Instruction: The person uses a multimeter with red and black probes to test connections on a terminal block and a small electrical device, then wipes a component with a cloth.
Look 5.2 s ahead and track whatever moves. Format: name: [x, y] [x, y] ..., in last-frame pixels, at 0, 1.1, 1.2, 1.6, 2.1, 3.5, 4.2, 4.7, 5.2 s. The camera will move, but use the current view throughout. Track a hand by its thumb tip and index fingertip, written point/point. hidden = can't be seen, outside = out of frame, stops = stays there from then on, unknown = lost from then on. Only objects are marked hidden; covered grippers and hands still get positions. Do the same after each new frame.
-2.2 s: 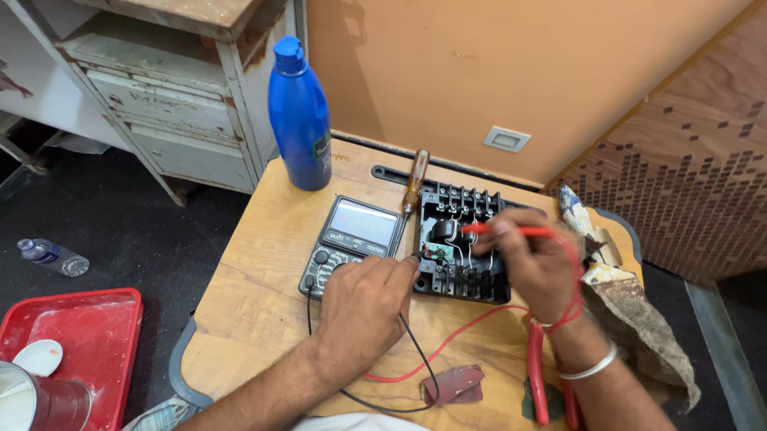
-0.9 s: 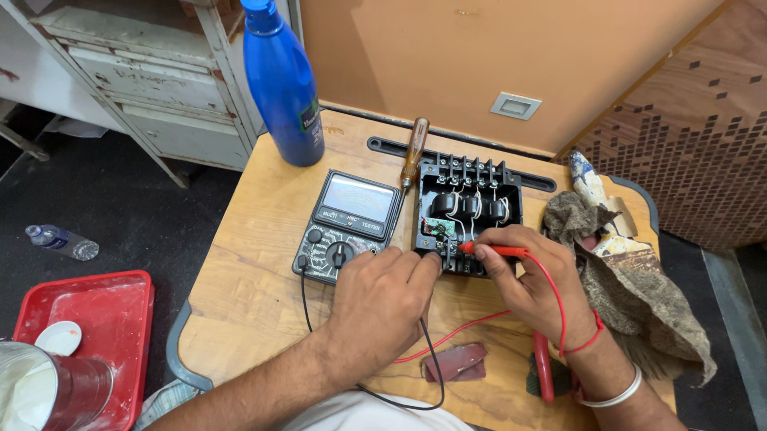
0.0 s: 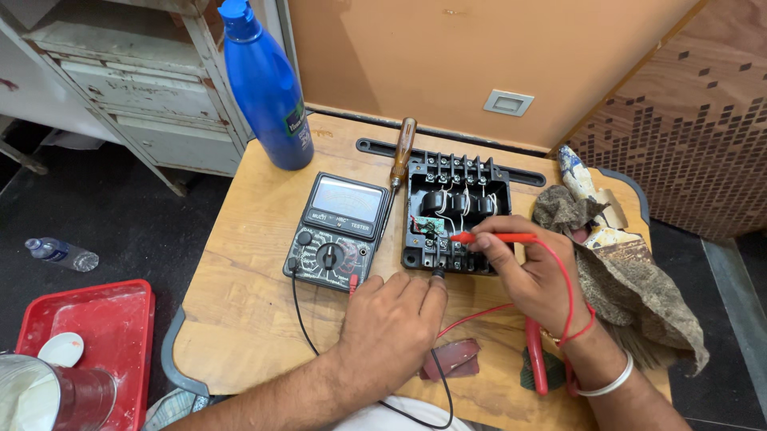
red multimeter probe: [491, 237] [486, 235] [483, 235] [486, 231] [520, 223] [468, 234] stops
black multimeter probe: [437, 275] [437, 275] [437, 274] [442, 273] [444, 271] [441, 277] [419, 274] [442, 282] [439, 276]
left hand: [426, 319]/[434, 284] [429, 325]/[433, 284] [428, 322]/[434, 282] [431, 318]/[440, 280] [458, 336]/[443, 283] [436, 332]/[441, 283] [409, 323]/[416, 289] [455, 343]/[440, 294] [427, 327]/[436, 287]
right hand: [481, 236]/[475, 231] [473, 235]/[473, 233] [471, 236]/[471, 234] [473, 233]/[473, 230] [511, 218]/[504, 219] [453, 235]/[456, 233] stops

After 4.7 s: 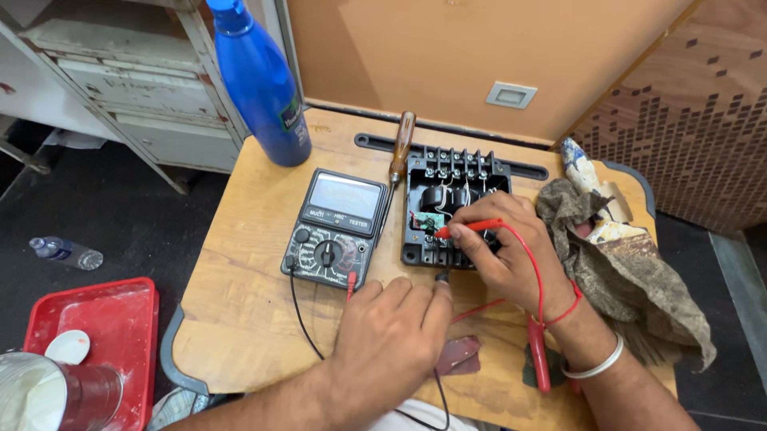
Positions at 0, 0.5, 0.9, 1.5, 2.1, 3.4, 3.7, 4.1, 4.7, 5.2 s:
red multimeter probe: [471, 226] [470, 229] [470, 227] [470, 227] [470, 227] [493, 223] [533, 224] [521, 223] [471, 252] [464, 257]
black multimeter probe: [442, 279] [439, 273] [438, 279] [455, 260] [454, 259] [410, 271] [389, 235] [393, 226] [398, 228] [400, 230]
left hand: [456, 342]/[440, 292] [427, 325]/[437, 284] [433, 331]/[438, 288] [448, 308]/[450, 275] [446, 305]/[450, 274] [412, 299]/[418, 276] [390, 261]/[388, 239] [380, 255]/[382, 235] [376, 257]/[389, 232] [374, 263]/[390, 230]
right hand: [455, 231]/[457, 227] [454, 234]/[458, 227] [454, 232]/[458, 227] [454, 234]/[457, 225] [456, 234]/[458, 227] [483, 223]/[476, 219] [525, 222]/[519, 218] [513, 227]/[514, 217] [472, 259]/[462, 243] [467, 264]/[458, 249]

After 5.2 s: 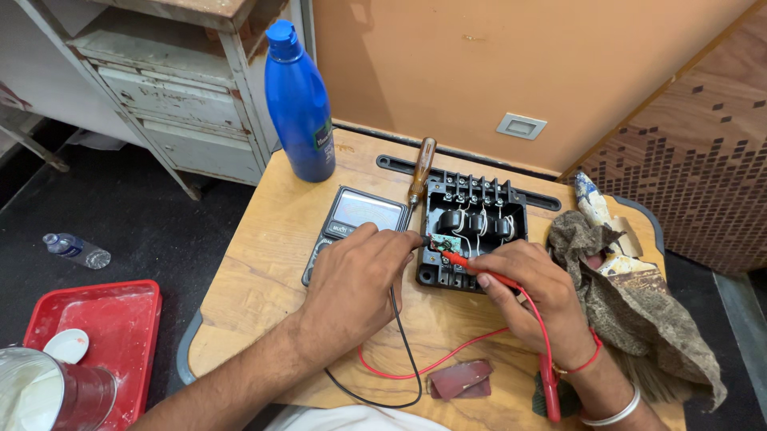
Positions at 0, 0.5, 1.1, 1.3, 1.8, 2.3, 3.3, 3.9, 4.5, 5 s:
red multimeter probe: [481, 271] [478, 270] [479, 270] [478, 270] [479, 270] [480, 271] [478, 267] [484, 254] [486, 258] [479, 261]
black multimeter probe: [423, 241] [424, 242] [423, 239] [428, 249] [427, 248] [426, 251] [433, 272] [426, 250] stops
left hand: [396, 271]/[414, 240] [393, 272]/[415, 239] [399, 274]/[413, 245] [406, 293]/[422, 255] [412, 293]/[423, 258] [407, 300]/[423, 262] [419, 319]/[430, 280] [397, 298]/[416, 258] [398, 300]/[414, 261] [411, 301]/[419, 268]
right hand: [483, 278]/[475, 263] [481, 280]/[475, 266] [482, 280]/[476, 265] [481, 279]/[474, 264] [481, 280]/[475, 266] [482, 280]/[476, 265] [482, 279]/[478, 263] [488, 263]/[479, 251] [488, 264]/[482, 251] [483, 272]/[476, 257]

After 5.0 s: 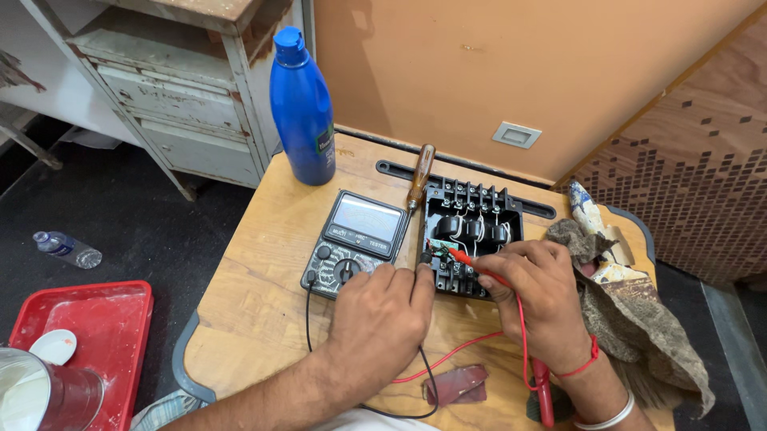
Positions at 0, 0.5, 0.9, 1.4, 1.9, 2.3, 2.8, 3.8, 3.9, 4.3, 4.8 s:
red multimeter probe: [479, 267] [479, 265] [479, 275] [474, 275] [524, 273] [488, 282] [496, 275] [496, 271] [496, 271] [498, 278] [514, 269]
left hand: [413, 305]/[421, 272] [412, 313]/[422, 274] [415, 314]/[424, 277] [413, 318]/[425, 278] stops
right hand: [483, 278]/[477, 263] [481, 282]/[476, 263] [479, 286]/[476, 273] [478, 288]/[471, 274] [529, 269]/[522, 267] [480, 284]/[487, 277] [490, 276]/[495, 271] [492, 276]/[493, 267] [492, 278]/[494, 268] [492, 283]/[493, 275] [510, 271]/[515, 263]

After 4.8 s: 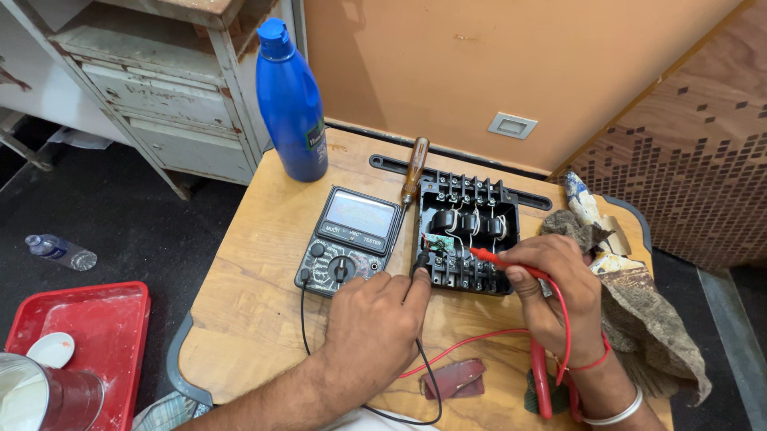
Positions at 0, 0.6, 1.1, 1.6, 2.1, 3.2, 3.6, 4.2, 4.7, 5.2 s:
red multimeter probe: [508, 263] [498, 267] [498, 262] [494, 262] [488, 261] [480, 259] [476, 259] [516, 220] [489, 213] [500, 210]
right hand: [505, 266]/[509, 258] [494, 271]/[498, 263] [496, 265]/[498, 256] [491, 265]/[490, 259] [489, 268]/[484, 257] [479, 265]/[475, 252] [477, 264]/[474, 253] [517, 228]/[517, 211] [487, 221]/[486, 211] [496, 214]/[499, 208]

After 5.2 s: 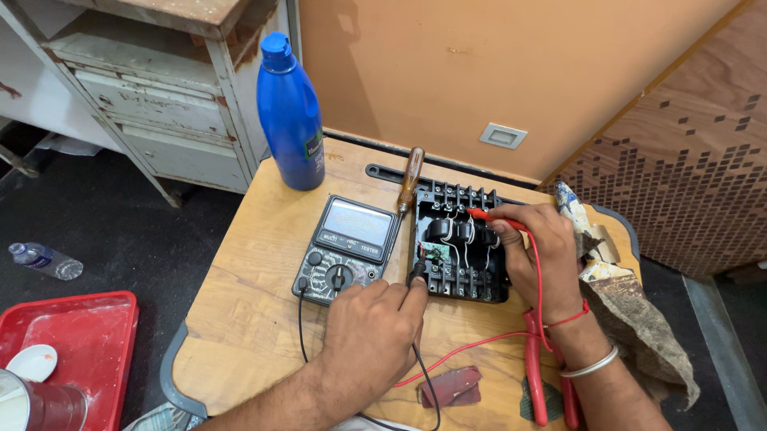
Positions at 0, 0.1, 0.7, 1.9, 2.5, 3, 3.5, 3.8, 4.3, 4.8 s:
red multimeter probe: [496, 219] [497, 220] [501, 220] [526, 221] [550, 241] [501, 276] [516, 272] [515, 270] [525, 266] [489, 279]
right hand: [492, 223]/[494, 216] [493, 223]/[495, 215] [499, 223]/[501, 215] [520, 220]/[523, 217] [558, 238]/[550, 233] [498, 276]/[498, 273] [517, 267]/[516, 268] [517, 266]/[514, 267] [526, 257]/[523, 261] [492, 278]/[492, 273]

